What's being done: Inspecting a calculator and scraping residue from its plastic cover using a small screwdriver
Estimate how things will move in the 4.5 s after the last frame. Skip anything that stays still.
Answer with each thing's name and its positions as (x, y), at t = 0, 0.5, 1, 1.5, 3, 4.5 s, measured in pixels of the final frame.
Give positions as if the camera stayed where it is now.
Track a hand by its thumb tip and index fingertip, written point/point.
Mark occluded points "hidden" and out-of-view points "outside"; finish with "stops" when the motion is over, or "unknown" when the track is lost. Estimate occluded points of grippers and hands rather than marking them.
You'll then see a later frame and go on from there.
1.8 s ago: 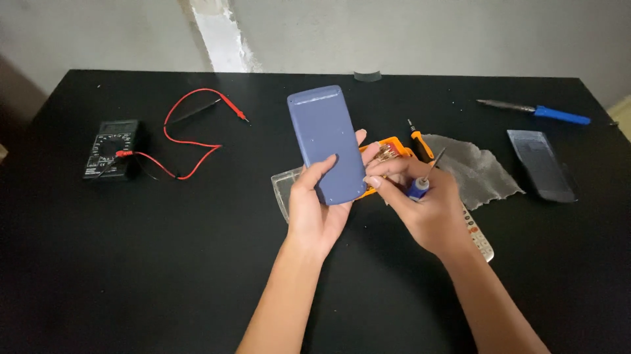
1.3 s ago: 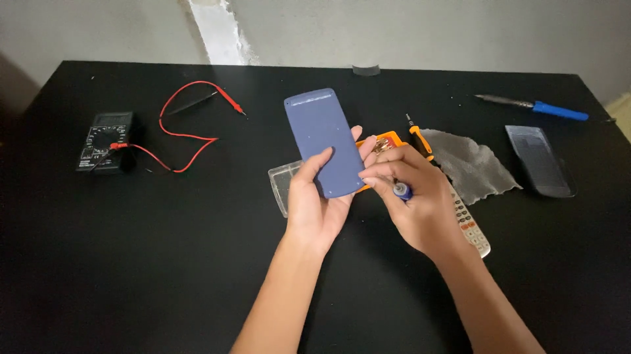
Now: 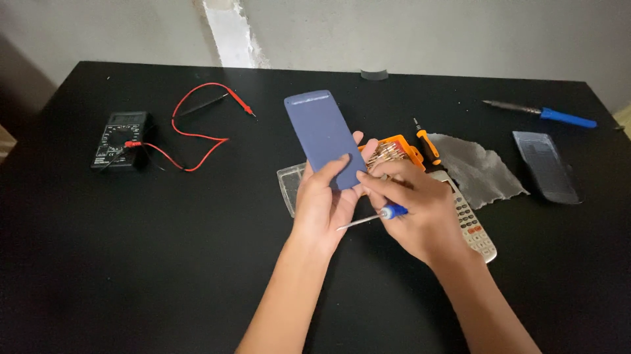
blue-backed calculator: (325, 140) (321, 137) (310, 132) (305, 120) (317, 120) (338, 109)
small blue-handled screwdriver: (383, 214) (404, 198) (411, 177) (390, 188) (396, 190) (377, 195)
left hand: (346, 159)/(336, 133) (343, 159)/(333, 128) (330, 155)/(314, 124) (319, 145)/(309, 123) (328, 145)/(317, 125) (332, 146)/(324, 107)
right hand: (368, 185)/(359, 177) (367, 179)/(363, 173) (395, 187)/(395, 162) (397, 200)/(387, 180) (402, 199)/(393, 181) (376, 195)/(384, 202)

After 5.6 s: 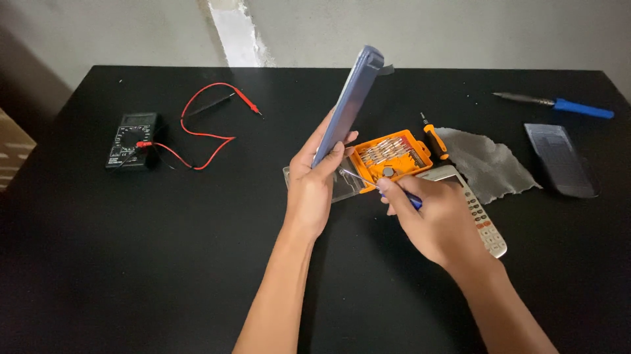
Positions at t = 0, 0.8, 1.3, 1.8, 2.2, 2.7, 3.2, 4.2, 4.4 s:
blue-backed calculator: (347, 107) (345, 107) (346, 108) (351, 111) (352, 113) (354, 116) (348, 113) (268, 94) (223, 105)
small blue-handled screwdriver: (383, 189) (378, 191) (380, 192) (381, 193) (379, 194) (384, 194) (379, 192) (390, 183) (376, 177)
left hand: (341, 143)/(336, 106) (338, 144)/(335, 108) (339, 144)/(335, 108) (343, 145)/(341, 108) (343, 146)/(343, 109) (345, 148)/(347, 111) (337, 147)/(338, 110) (286, 136)/(268, 101) (226, 124)/(229, 105)
right hand: (381, 190)/(390, 191) (374, 196)/(389, 195) (373, 194)/(384, 198) (376, 191)/(387, 200) (375, 192)/(383, 207) (378, 190)/(388, 211) (374, 197)/(386, 203) (395, 166)/(392, 210) (362, 191)/(375, 183)

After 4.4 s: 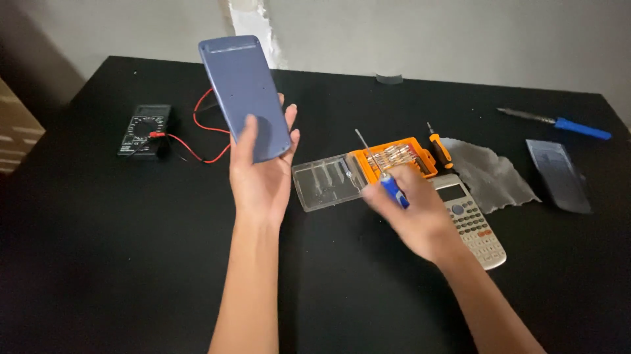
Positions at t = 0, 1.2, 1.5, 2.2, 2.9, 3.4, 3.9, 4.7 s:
blue-backed calculator: (246, 98) (220, 103) (223, 104) (340, 140) (332, 136) (327, 134) (325, 133) (307, 117)
small blue-handled screwdriver: (385, 179) (321, 191) (330, 185) (365, 190) (353, 215) (346, 223) (358, 202) (360, 196)
left hand: (249, 117)/(251, 99) (192, 122)/(223, 100) (195, 124)/(225, 101) (322, 145)/(349, 136) (314, 143)/(339, 137) (319, 149)/(325, 128) (314, 143)/(322, 124) (288, 130)/(306, 107)
right hand: (372, 192)/(384, 185) (328, 198)/(330, 174) (340, 195)/(339, 184) (362, 188)/(358, 182) (351, 197)/(344, 192) (341, 201)/(334, 193) (340, 197)/(332, 182) (363, 207)/(352, 190)

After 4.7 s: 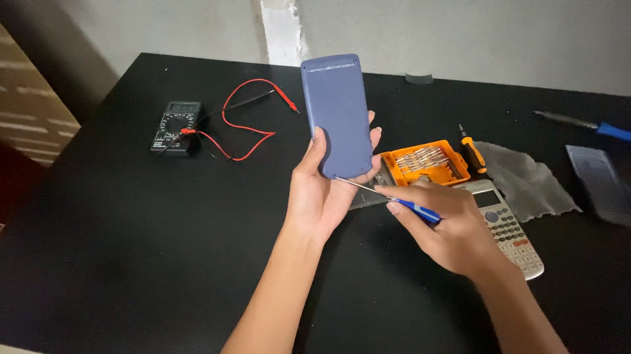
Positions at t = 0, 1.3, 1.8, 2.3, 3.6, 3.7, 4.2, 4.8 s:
blue-backed calculator: (338, 116) (338, 120) (336, 122) (335, 121) (334, 123) (335, 124) (343, 132) (365, 152)
small blue-handled screwdriver: (390, 199) (390, 200) (390, 199) (388, 198) (394, 197) (402, 189) (408, 183) (426, 176)
left hand: (319, 129)/(337, 106) (322, 131)/(349, 112) (319, 132)/(350, 114) (319, 132)/(347, 114) (319, 133)/(339, 113) (320, 133)/(338, 114) (338, 139)/(350, 121) (376, 151)/(383, 135)
right hand: (393, 210)/(383, 192) (392, 207)/(382, 187) (393, 206)/(384, 185) (393, 208)/(384, 185) (398, 208)/(388, 183) (402, 199)/(397, 174) (405, 193)/(399, 173) (425, 179)/(416, 169)

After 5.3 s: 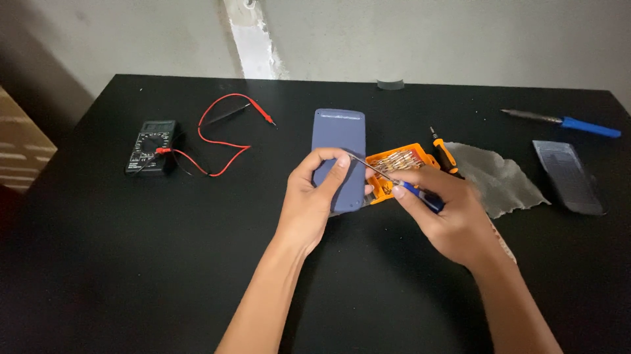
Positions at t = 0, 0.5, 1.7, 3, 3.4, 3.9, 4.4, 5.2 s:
blue-backed calculator: (338, 160) (332, 154) (338, 158) (334, 159) (333, 147) (330, 148) (325, 165) (330, 190)
small blue-handled screwdriver: (397, 183) (402, 183) (407, 186) (404, 186) (402, 193) (407, 187) (412, 180) (420, 173)
left hand: (345, 158)/(352, 157) (342, 158)/(353, 162) (348, 163)/(361, 167) (344, 162)/(357, 168) (345, 180)/(349, 180) (347, 172)/(291, 106) (324, 152)/(323, 128) (341, 176)/(336, 132)
right hand: (397, 187)/(386, 175) (399, 188)/(390, 174) (402, 191)/(398, 176) (401, 195)/(398, 180) (406, 200)/(394, 184) (408, 197)/(398, 174) (411, 187)/(401, 163) (418, 185)/(413, 160)

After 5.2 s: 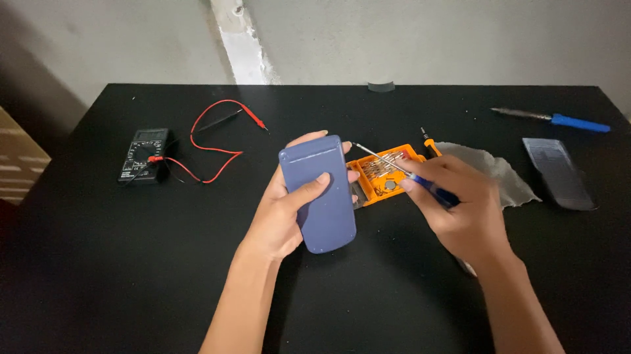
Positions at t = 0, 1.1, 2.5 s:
blue-backed calculator: (318, 194) (316, 199) (322, 181)
left hand: (328, 180)/(323, 136) (332, 181)/(338, 139) (328, 189)/(348, 146)

